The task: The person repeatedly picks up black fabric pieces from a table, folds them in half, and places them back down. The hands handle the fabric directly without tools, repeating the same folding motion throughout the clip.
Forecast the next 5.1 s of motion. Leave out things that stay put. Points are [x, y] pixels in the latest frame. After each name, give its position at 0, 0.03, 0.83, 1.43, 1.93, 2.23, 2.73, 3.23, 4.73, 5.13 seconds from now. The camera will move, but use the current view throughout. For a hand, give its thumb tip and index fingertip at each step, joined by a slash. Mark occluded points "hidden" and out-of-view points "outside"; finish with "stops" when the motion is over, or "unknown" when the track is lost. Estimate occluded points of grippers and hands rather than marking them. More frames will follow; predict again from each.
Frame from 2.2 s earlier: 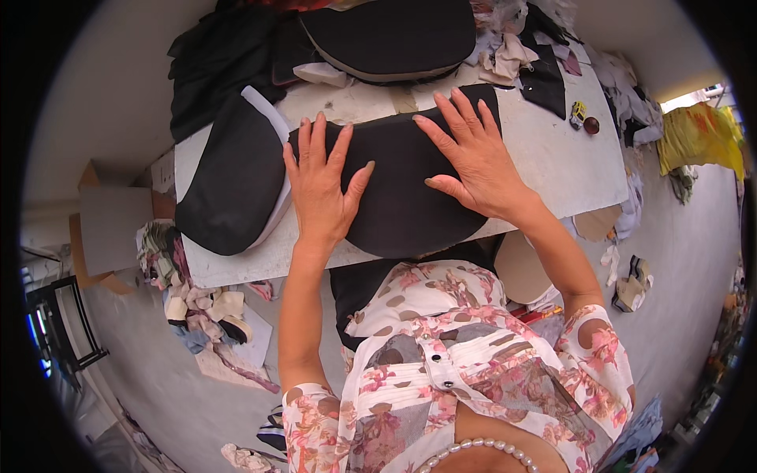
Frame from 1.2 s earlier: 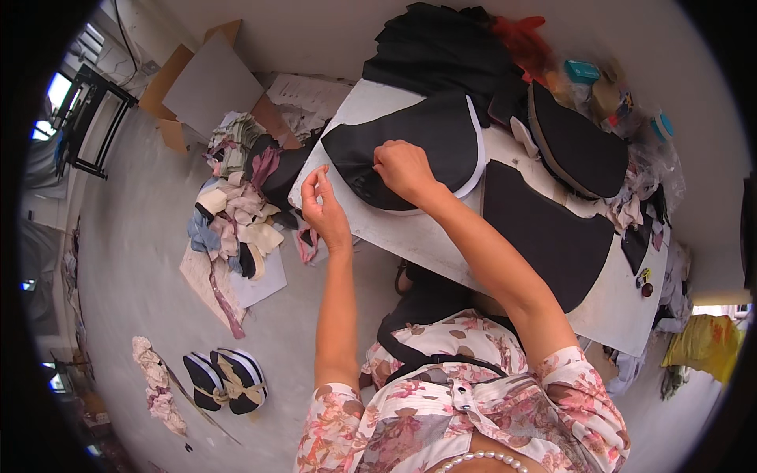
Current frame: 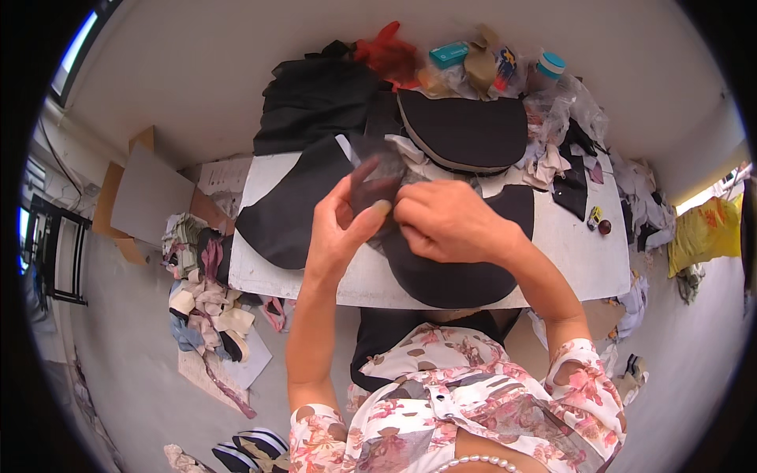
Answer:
sheer black curved lining piece: [384, 195] [386, 196] [451, 294] [452, 254] stops
left hand: [367, 195]/[373, 170] [384, 193]/[380, 168] [364, 245]/[365, 244] [387, 203]/[380, 207] [389, 202]/[378, 208] [386, 201]/[376, 207] [384, 196]/[373, 206] [386, 194]/[371, 208] [372, 175]/[374, 166] [392, 137]/[398, 142]
right hand: [411, 221]/[416, 211] [402, 236]/[408, 227] [544, 260]/[554, 246] [524, 210]/[524, 221] [519, 210]/[525, 188] [516, 206]/[524, 189] [523, 207]/[531, 195] [523, 202]/[531, 199] [436, 126]/[440, 126] [441, 126]/[442, 124]

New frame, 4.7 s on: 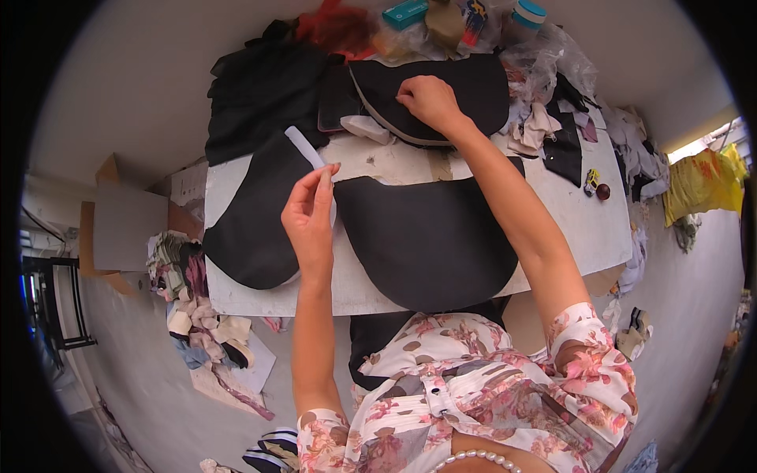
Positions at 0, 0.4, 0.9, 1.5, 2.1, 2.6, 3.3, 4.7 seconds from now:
opaque black curved fabric piece: [435, 101] [431, 100] [434, 117] [432, 111] [452, 262] [438, 243] [444, 245] [444, 245]
sheer black curved lining piece: [255, 222] [255, 222] [255, 222] [255, 222] [255, 222] [255, 222] [255, 222] [258, 237]
left hand: [326, 178]/[327, 164] [345, 123]/[355, 125] [373, 96]/[367, 98] [269, 124]/[273, 119] [290, 229]/[299, 211] [346, 190]/[335, 211] [398, 222]/[391, 188] [241, 250]/[219, 241]
right hand: [397, 98]/[401, 96] [402, 97]/[404, 95] [392, 109]/[370, 84] [539, 83]/[524, 74] [563, 184]/[544, 178] [506, 172]/[516, 179] [464, 220]/[468, 175] [262, 213]/[268, 212]

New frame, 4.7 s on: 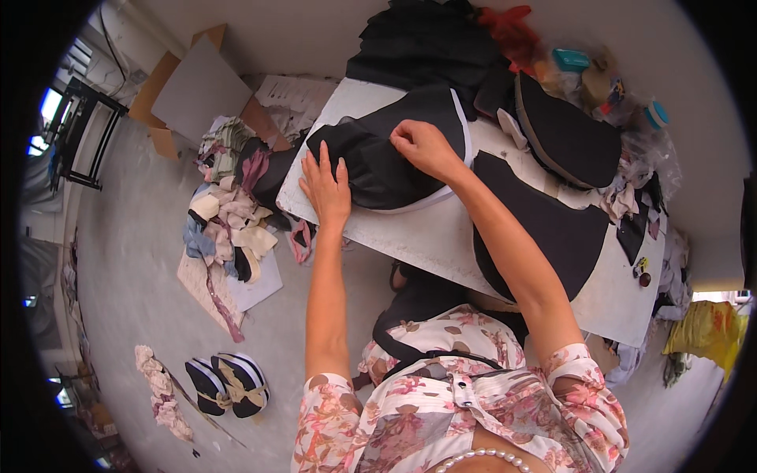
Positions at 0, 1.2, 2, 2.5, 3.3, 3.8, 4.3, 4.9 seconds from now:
sheer black curved lining piece: [384, 156] [524, 228] [555, 270] [536, 246] stops
left hand: [342, 162]/[322, 142] [466, 176]/[487, 159] [476, 193]/[478, 193] [477, 173]/[460, 179] [505, 227]/[511, 187] [501, 150]/[499, 145] [533, 111]/[527, 107] [516, 88]/[515, 76]
right hand: [394, 139]/[396, 143] [505, 225]/[518, 198] [605, 259]/[613, 249] [584, 239]/[600, 220] [560, 227]/[578, 198] [535, 116]/[535, 115] [561, 131]/[559, 99] [642, 167]/[640, 163]

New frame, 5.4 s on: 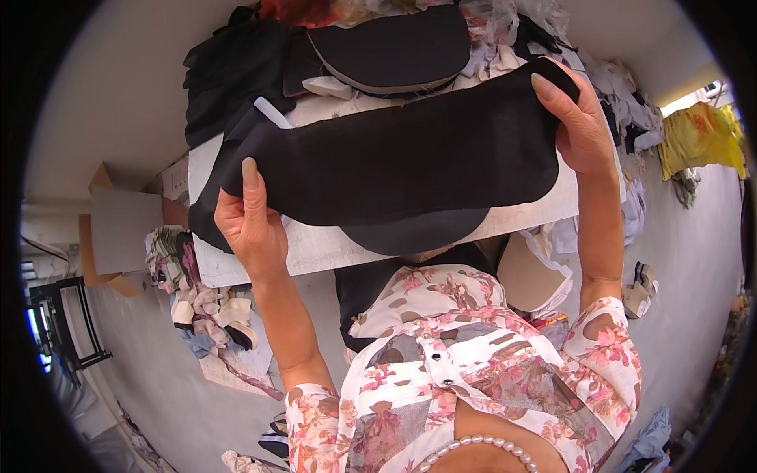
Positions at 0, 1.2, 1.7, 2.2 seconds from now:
opaque black curved fabric piece: [396, 160] [406, 183] [403, 184] [398, 183]
left hand: [245, 179]/[250, 158] [318, 153]/[307, 172] [320, 148]/[313, 166] [333, 157]/[309, 134]
right hand: [537, 81]/[515, 70] [473, 112]/[480, 87] [431, 249]/[431, 244] [419, 205]/[422, 162]

